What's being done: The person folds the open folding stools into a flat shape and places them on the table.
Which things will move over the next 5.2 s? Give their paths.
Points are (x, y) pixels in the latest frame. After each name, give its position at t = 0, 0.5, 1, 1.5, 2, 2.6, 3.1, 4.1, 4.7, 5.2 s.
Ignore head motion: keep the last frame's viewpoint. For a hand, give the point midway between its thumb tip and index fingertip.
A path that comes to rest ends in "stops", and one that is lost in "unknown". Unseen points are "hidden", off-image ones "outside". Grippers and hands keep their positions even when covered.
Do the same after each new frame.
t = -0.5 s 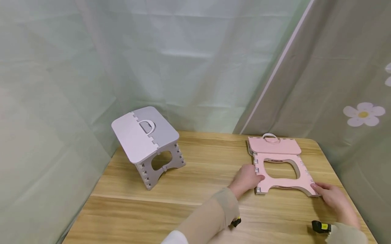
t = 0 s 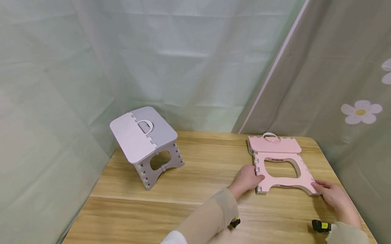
left hand: (254, 178) (251, 176) (243, 171) (224, 163) (189, 164) (120, 146) (89, 137) (112, 140) (111, 143) (110, 144)
right hand: (309, 181) (308, 177) (310, 168) (300, 160) (286, 158) (281, 157) (280, 157) (277, 158) stops

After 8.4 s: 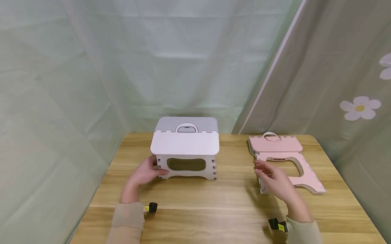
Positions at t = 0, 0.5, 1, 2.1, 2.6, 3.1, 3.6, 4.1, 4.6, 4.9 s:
light gray folding stool: (186, 146) (194, 146) (206, 148) (214, 152) stops
left hand: (160, 165) (167, 165) (176, 168) (184, 178) stops
right hand: (248, 166) (230, 172) (228, 169) (226, 180) (226, 175) stops

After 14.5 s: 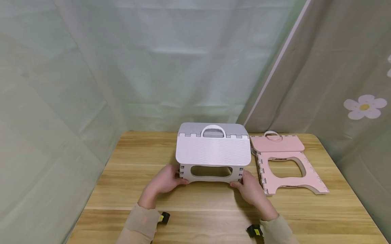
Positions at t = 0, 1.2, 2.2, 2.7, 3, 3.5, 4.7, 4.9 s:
left hand: (181, 178) (181, 177) (179, 178) (179, 178) (179, 178) (179, 176) (176, 172) (176, 170)

